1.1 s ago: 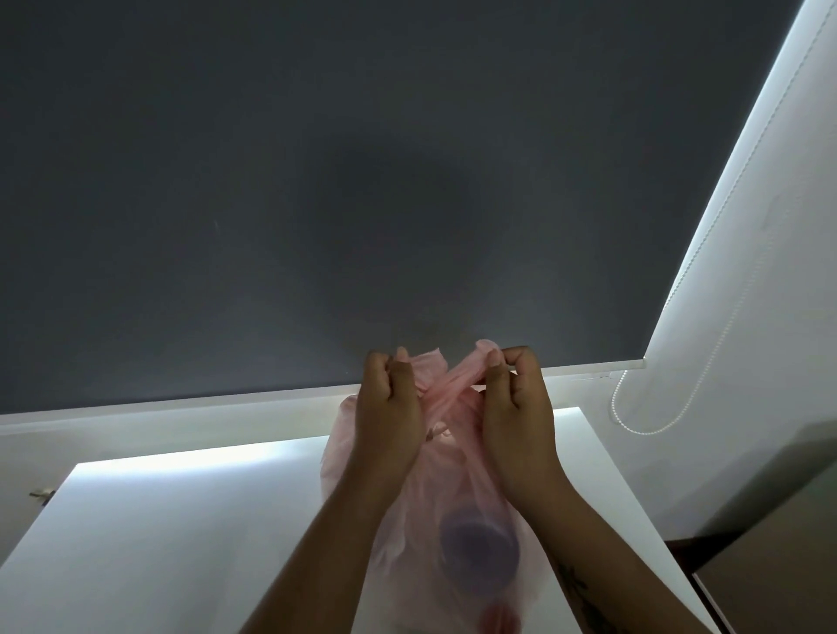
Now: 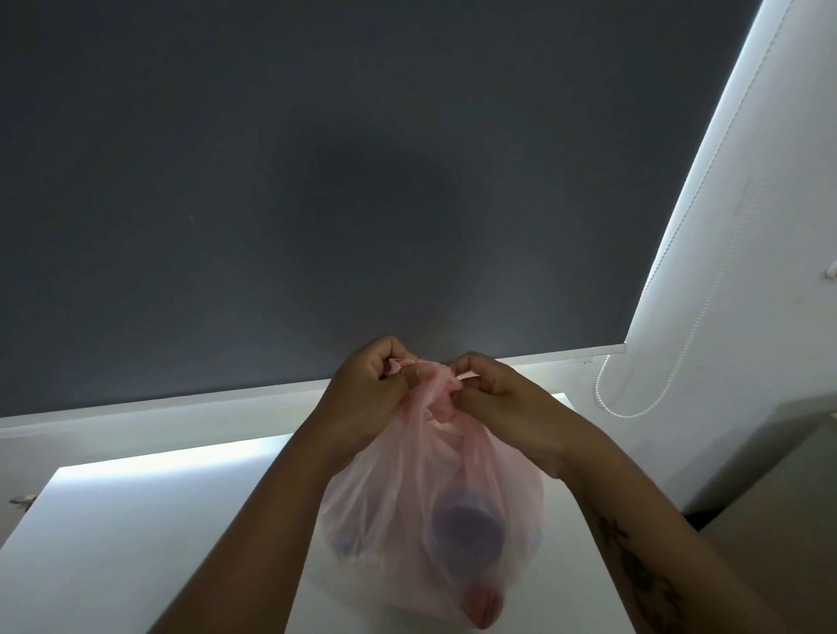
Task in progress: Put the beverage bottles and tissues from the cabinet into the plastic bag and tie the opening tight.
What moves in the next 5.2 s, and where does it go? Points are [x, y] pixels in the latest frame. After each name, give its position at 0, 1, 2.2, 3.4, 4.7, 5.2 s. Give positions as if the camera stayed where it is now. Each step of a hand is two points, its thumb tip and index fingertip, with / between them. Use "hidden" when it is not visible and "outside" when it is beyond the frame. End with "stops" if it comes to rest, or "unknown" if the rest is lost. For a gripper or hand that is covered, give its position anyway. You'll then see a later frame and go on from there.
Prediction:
filled pink plastic bag: [432, 494] [418, 488] [409, 501] [413, 396] outside outside
left hand: [434, 362]/[417, 378] [401, 370]/[418, 384] [354, 409]/[329, 375] [361, 315]/[374, 315] outside outside
right hand: [454, 396]/[435, 393] [474, 382]/[462, 379] [375, 445]/[417, 341] [428, 337]/[445, 324] outside outside

